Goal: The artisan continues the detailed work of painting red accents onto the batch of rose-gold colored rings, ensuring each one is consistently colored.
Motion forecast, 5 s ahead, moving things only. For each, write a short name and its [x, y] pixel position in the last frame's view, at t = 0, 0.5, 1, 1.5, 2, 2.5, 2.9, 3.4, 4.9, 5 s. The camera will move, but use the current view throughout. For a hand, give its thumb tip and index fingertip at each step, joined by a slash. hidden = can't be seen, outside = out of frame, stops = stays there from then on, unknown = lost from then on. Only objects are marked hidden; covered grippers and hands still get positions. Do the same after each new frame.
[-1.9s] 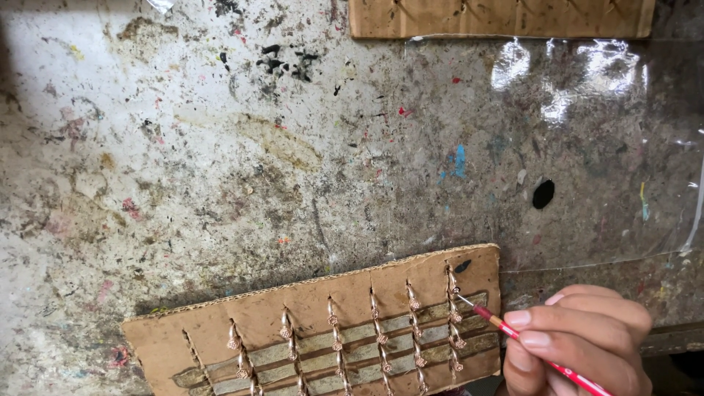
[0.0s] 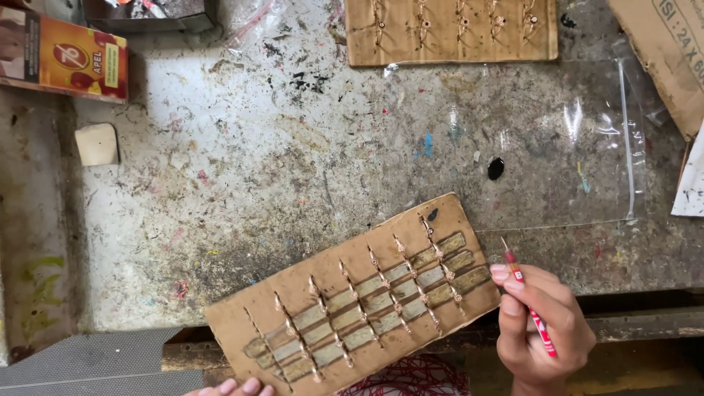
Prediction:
cardboard holder with tape strips and rose-gold rings: [354, 308] [361, 316] [372, 337] [373, 353] [377, 357] stops
thin red paintbrush: [529, 301] [533, 299] [524, 306] [518, 311] [502, 315] [436, 291] [429, 290] [525, 307] [577, 270] [585, 292]
right hand: [513, 297]/[516, 286] [514, 297]/[520, 284] [504, 303]/[509, 293] [501, 310]/[504, 300] [472, 315]/[477, 302] [433, 294]/[417, 283] [427, 290]/[412, 281] [501, 307]/[498, 288] [561, 262]/[578, 262] [566, 288]/[588, 287]

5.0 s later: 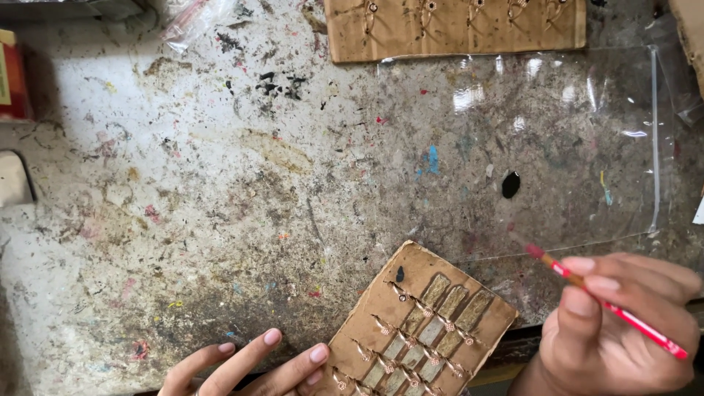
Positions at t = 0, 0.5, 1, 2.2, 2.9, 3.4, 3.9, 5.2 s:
thin red paintbrush: [600, 296] [495, 353] [480, 345] [474, 354] [475, 359] [477, 362] [478, 359] [477, 355]
right hand: [579, 293]/[601, 289] [478, 348]/[495, 344] [471, 345]/[485, 342] [469, 352]/[480, 348] [470, 355]/[477, 352] [472, 361]/[482, 356] [471, 357]/[483, 354] [472, 353]/[486, 350]

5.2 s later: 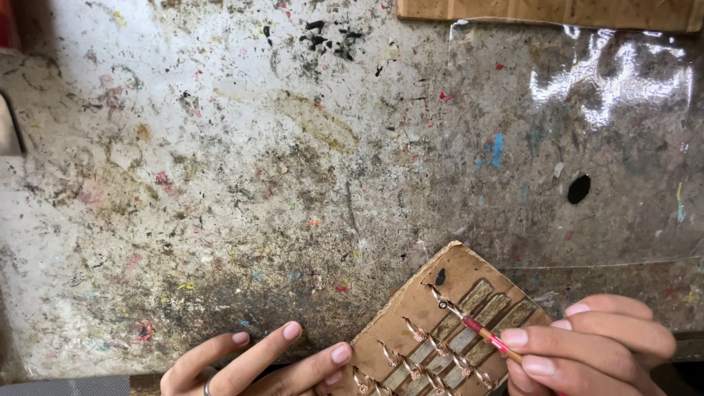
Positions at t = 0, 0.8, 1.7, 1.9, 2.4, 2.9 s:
cardboard holder with tape strips and rose-gold rings: [405, 385] [405, 385] [405, 385] [386, 379] [365, 364] [354, 310]
thin red paintbrush: [530, 369] [533, 373] [588, 376] [566, 369] [544, 342] [538, 339]
left hand: [331, 363]/[340, 348] [330, 366]/[340, 348] [302, 368]/[332, 353] outside/[324, 357] [253, 351]/[287, 291] [136, 304]/[141, 261]
right hand: [524, 366]/[540, 364] [523, 371]/[546, 372] [542, 394]/[539, 376] [502, 370]/[523, 364] [486, 344]/[511, 343] [476, 330]/[506, 334]

